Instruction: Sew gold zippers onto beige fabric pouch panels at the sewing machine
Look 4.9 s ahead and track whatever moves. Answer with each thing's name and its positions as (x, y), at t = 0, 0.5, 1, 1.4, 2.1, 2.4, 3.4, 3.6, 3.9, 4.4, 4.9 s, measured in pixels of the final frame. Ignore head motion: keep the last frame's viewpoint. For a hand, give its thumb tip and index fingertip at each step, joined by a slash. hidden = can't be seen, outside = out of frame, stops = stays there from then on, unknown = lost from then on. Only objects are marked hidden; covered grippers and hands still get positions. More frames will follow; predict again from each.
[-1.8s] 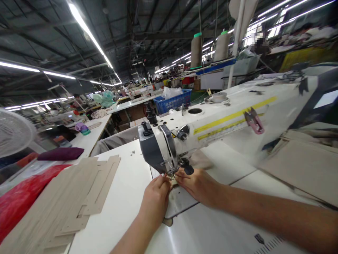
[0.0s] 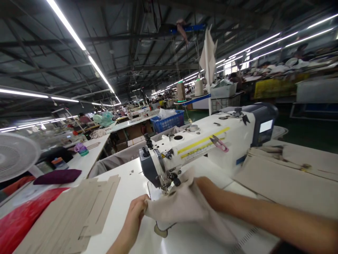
beige pouch panel with gold zipper and slotted trim: (185, 206) (197, 200) (200, 202) (198, 202) (198, 202) (198, 202) (196, 198) (197, 199) (195, 197) (191, 217) (192, 235)
left hand: (150, 202)/(148, 214) (204, 239)/(208, 221) (167, 208)/(171, 205) (164, 197)/(168, 198) (167, 204)/(172, 198) (168, 202)/(171, 198) (171, 198)/(170, 198) (169, 197)/(170, 198) (167, 195)/(169, 198) (163, 209)/(171, 208) (177, 208)/(181, 206)

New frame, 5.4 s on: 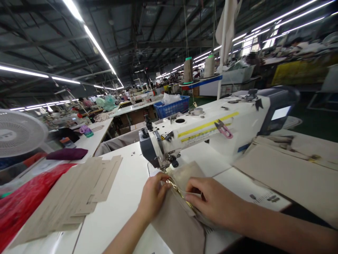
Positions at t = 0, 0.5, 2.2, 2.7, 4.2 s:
beige pouch panel with gold zipper and slotted trim: (182, 208) (187, 205) (191, 205) (193, 203) (188, 199)
left hand: (168, 183)/(169, 180) (175, 191)/(180, 186) (167, 192)/(173, 184) (167, 192)/(172, 186) (164, 189)/(172, 182)
right hand: (187, 194)/(191, 200) (195, 179)/(196, 186) (182, 166)/(181, 168) (189, 162)/(192, 163) (175, 183)/(168, 179)

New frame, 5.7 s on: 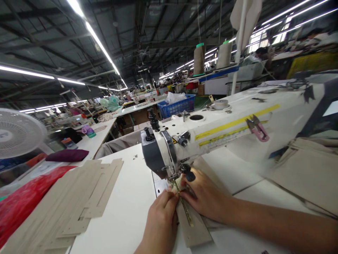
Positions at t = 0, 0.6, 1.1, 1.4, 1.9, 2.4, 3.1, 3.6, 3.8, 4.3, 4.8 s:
beige pouch panel with gold zipper and slotted trim: (196, 201) (193, 199) (194, 195) (199, 195) (199, 181) (200, 185) (199, 182) (199, 173) stops
left hand: (174, 204)/(181, 196) (174, 199)/(182, 198) (171, 201)/(180, 193) (171, 207)/(182, 200) (172, 204)/(183, 196) (177, 209)/(183, 206) (177, 205)/(182, 200) (171, 193)/(176, 194) (174, 197)/(178, 195) (175, 192)/(177, 194) (174, 191)/(177, 194)
right hand: (183, 191)/(183, 189) (180, 185)/(179, 182) (179, 174)/(180, 179) (189, 240)/(179, 202) (188, 219)/(177, 193) (190, 204)/(185, 207) (190, 201)/(180, 200) (183, 192)/(179, 195) (182, 193)/(177, 194) (182, 190)/(177, 190) (181, 187)/(178, 189)

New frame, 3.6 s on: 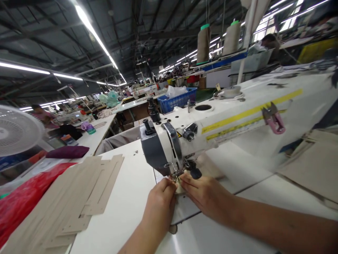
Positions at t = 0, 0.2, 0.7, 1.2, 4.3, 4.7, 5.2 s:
beige pouch panel with gold zipper and slotted trim: (203, 169) (204, 168) (203, 167) (204, 167) (224, 199) (217, 191) (217, 191)
left hand: (173, 190)/(179, 191) (177, 195)/(181, 193) (178, 189)/(180, 191) (177, 188)/(180, 192) (178, 203)/(182, 198) (176, 192)/(179, 191) (177, 189)/(180, 191)
right hand: (186, 189)/(182, 193) (186, 191)/(180, 192) (185, 187)/(180, 187) (184, 185)/(180, 186) (200, 165)/(204, 168) (185, 190)/(177, 190) (186, 186)/(177, 190)

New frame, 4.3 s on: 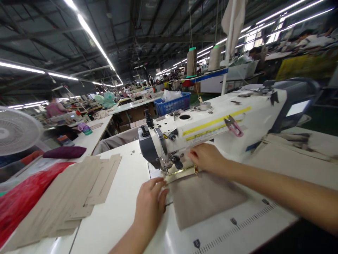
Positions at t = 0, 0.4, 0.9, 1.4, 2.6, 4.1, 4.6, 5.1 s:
beige pouch panel with gold zipper and slotted trim: (201, 185) (197, 180) (197, 180) (195, 179) (194, 180) (182, 208) stops
left hand: (166, 190)/(170, 186) (166, 182)/(169, 182) (167, 180)/(169, 182) (166, 179)/(168, 182) (164, 179)/(167, 182) (168, 189)/(171, 181) stops
right hand: (185, 161)/(188, 164) (173, 181)/(167, 182) (174, 178)/(167, 181) (172, 177)/(167, 181) (171, 175)/(168, 179) (179, 193)/(170, 179) stops

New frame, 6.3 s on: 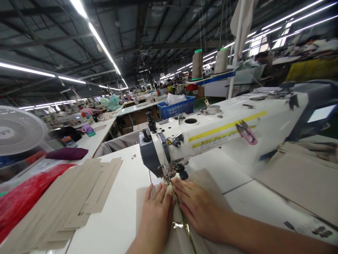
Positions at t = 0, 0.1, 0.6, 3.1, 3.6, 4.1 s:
beige pouch panel with gold zipper and slotted trim: (182, 219) (182, 219) outside hidden hidden hidden
beige pouch panel with gold zipper: (304, 180) (304, 180) (304, 180) (304, 180) (315, 179) (222, 249)
left hand: (169, 199)/(174, 192) (168, 198)/(174, 192) (173, 243)/(174, 218) unknown
right hand: (183, 203)/(172, 187) (182, 202)/(172, 184) (195, 237)/(187, 207) outside outside outside

